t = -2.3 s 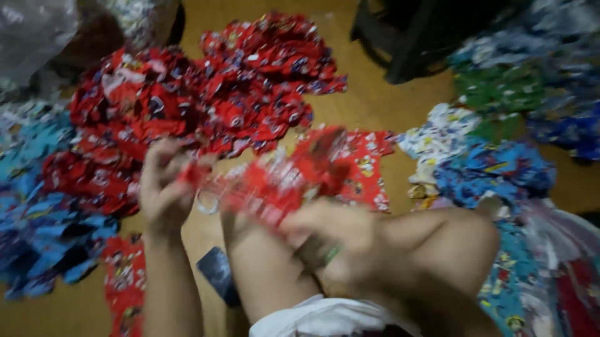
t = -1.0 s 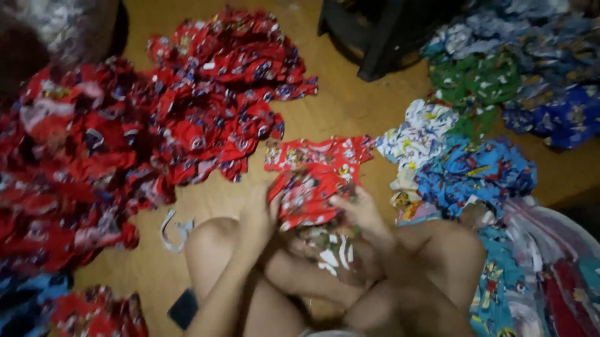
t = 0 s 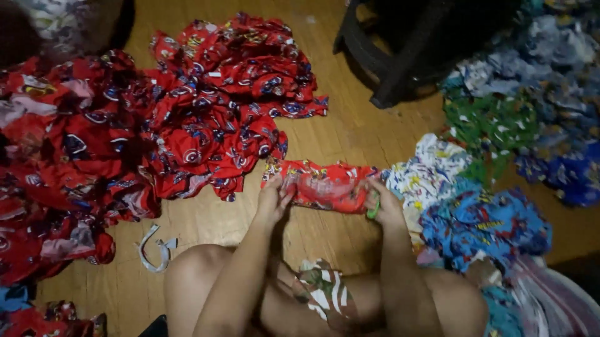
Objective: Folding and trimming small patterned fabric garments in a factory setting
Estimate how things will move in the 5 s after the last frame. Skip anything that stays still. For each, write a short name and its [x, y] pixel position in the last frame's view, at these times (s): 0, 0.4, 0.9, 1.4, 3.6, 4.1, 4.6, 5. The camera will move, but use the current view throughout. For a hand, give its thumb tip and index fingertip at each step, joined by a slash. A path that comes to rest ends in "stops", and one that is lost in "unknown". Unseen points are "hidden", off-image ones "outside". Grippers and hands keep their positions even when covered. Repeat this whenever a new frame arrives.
red cartoon-print shirt: [326, 185] [315, 181] [289, 217] outside hidden hidden outside outside
red cartoon-print shorts: hidden hidden hidden hidden [190, 47] [183, 17] outside outside
green-handled thread snips: [373, 204] hidden hidden hidden hidden hidden [387, 219] [384, 224]
left hand: [280, 179]/[280, 176] [282, 180]/[259, 184] [252, 187]/[234, 175] outside [191, 66]/[186, 55] [205, 32]/[202, 22] outside [95, 262]/[97, 254]
right hand: [367, 182]/[369, 183] [360, 182]/[373, 190] [340, 194]/[343, 192] outside unknown

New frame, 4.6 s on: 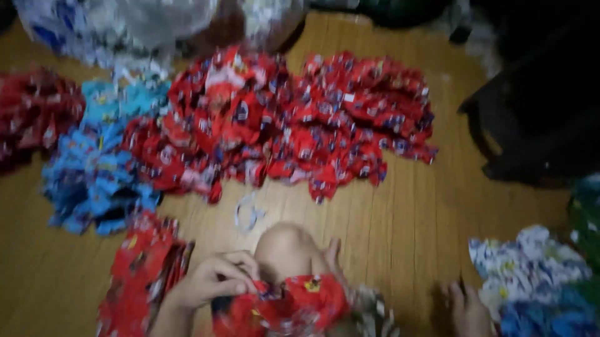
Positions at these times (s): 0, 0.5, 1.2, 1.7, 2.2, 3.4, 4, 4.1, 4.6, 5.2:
red cartoon-print shorts: [286, 307] outside stops
red cartoon-print shirt: hidden [221, 97] [240, 100] outside outside outside outside outside [382, 323] [380, 325]
green-handled thread snips: [461, 288] [455, 292] [459, 286] [404, 325] outside outside [445, 322] [419, 314] outside outside
left hand: [245, 290]/[254, 292] [220, 191]/[222, 186] [234, 106]/[249, 112] [338, 245]/[368, 308] outside [379, 332]/[391, 332] outside/[374, 300] outside/[358, 266] outside/[394, 320] outside/[396, 323]
right hand: [453, 312]/[452, 308] [448, 293]/[446, 294] [444, 284]/[453, 280] [376, 330]/[384, 312] outside outside/[419, 335] [421, 329]/[424, 309] [394, 330]/[405, 300] outside outside/[443, 336]

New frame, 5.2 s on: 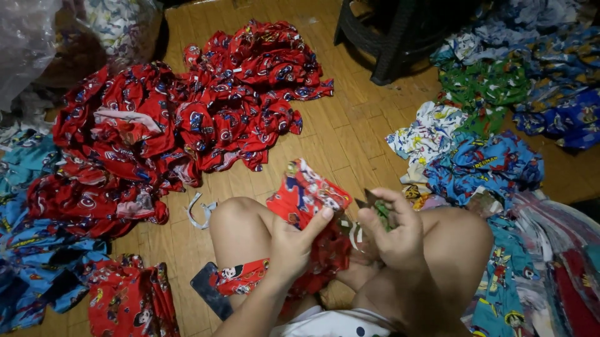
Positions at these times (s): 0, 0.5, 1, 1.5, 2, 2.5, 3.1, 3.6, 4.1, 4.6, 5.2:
red cartoon-print shirt: [311, 206] [349, 232] [335, 214] [319, 228] [305, 201] [306, 203] [303, 204] [323, 219] [255, 231] [242, 239] [250, 234]
green-handled thread snips: [377, 209] [402, 191] [397, 193] [369, 189] [371, 209] [360, 216] [359, 220] [340, 211] [327, 205] [296, 244] [309, 242]
left hand: [326, 214]/[325, 201] [265, 202]/[290, 211] [312, 226]/[310, 207] [301, 214]/[313, 195] [329, 211]/[309, 187] [340, 217]/[315, 191] [324, 218]/[322, 223] [295, 251]/[294, 227] [235, 227]/[231, 214] [231, 267]/[231, 259] [265, 247]/[268, 237]
right hand: [358, 222]/[365, 196] [377, 200]/[378, 176] [375, 195]/[374, 194] [356, 191]/[354, 192] [352, 214]/[359, 186] [340, 227]/[345, 205] [343, 229]/[345, 210] [406, 184]/[405, 184] [310, 212]/[313, 208] [274, 257]/[276, 219] [444, 216]/[450, 205]

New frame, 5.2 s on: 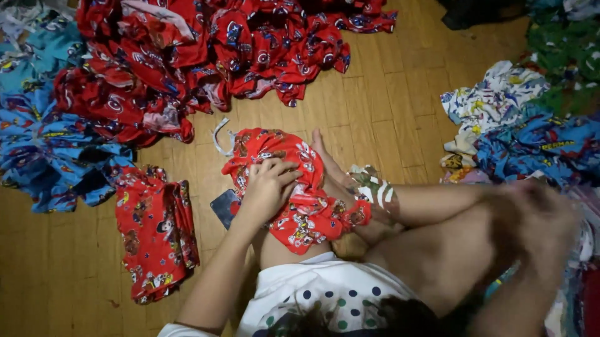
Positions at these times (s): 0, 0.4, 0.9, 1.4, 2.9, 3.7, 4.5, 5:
red cartoon-print shorts: [309, 229] [309, 229] [309, 229] [309, 229] [309, 229] [309, 229] [379, 227] [336, 200]
red cartoon-print shirt: [281, 167] [284, 162] [284, 164] [283, 163] [441, 80] [384, 135] stops
green-handled thread snips: [343, 190] [354, 191] [335, 214] [383, 194] [575, 75] [362, 197] [554, 218] [468, 219]
left hand: [295, 184]/[299, 174] [302, 180]/[306, 172] [288, 168]/[277, 160] [300, 175]/[277, 156] [350, 51]/[369, 28] [235, 165]/[234, 160] [365, 216]/[381, 197] [277, 186]/[281, 178]
right hand: [503, 196]/[515, 186] [346, 203]/[346, 186] [332, 204]/[323, 197] [337, 197]/[355, 173] [546, 75]/[539, 76] [354, 206]/[353, 191] [565, 190]/[565, 185] [586, 249]/[576, 245]

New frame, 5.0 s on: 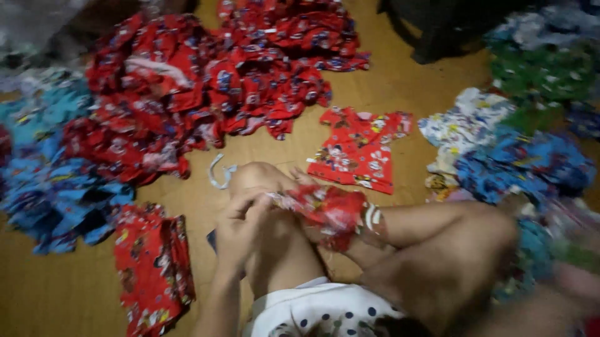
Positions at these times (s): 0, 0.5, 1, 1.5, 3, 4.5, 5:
red cartoon-print shorts: [323, 212] [286, 204] [306, 218] [313, 223] [384, 116] [418, 126] [418, 139]
green-handled thread snips: [441, 218] [384, 225] [338, 206] [349, 220] [477, 125] [560, 120] [535, 118]
left hand: [268, 201]/[271, 193] [241, 215]/[239, 202] [283, 222]/[285, 221] [298, 230]/[298, 234] [288, 136]/[286, 132] [357, 112]/[346, 108] [388, 85]/[383, 76]
right hand: [563, 243]/[554, 241] [393, 206]/[375, 184] [314, 220]/[317, 190] [329, 225]/[326, 211] [488, 136]/[472, 123] [540, 132]/[526, 117] [512, 123]/[512, 106]

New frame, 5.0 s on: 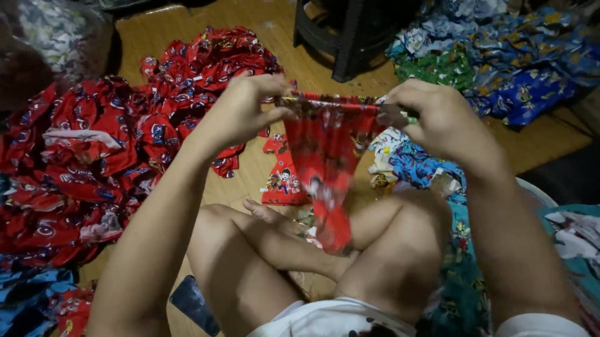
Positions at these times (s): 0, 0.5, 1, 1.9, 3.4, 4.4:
red cartoon-print shorts: [326, 154] [233, 233] [192, 287] [254, 223] [309, 175] hidden
red cartoon-print shirt: [281, 178] [281, 178] [281, 178] [281, 178] [281, 178] [292, 114]
green-handled thread snips: [405, 115] [238, 300] outside hidden hidden hidden
left hand: [287, 116]/[281, 110] [146, 250]/[148, 250] [102, 299]/[104, 289] [224, 230]/[218, 225] [273, 179]/[267, 175] [288, 158]/[268, 160]
right hand: [392, 123]/[385, 110] [249, 293]/[215, 281] outside [269, 216]/[280, 209] [342, 191]/[346, 193] [324, 158]/[338, 163]

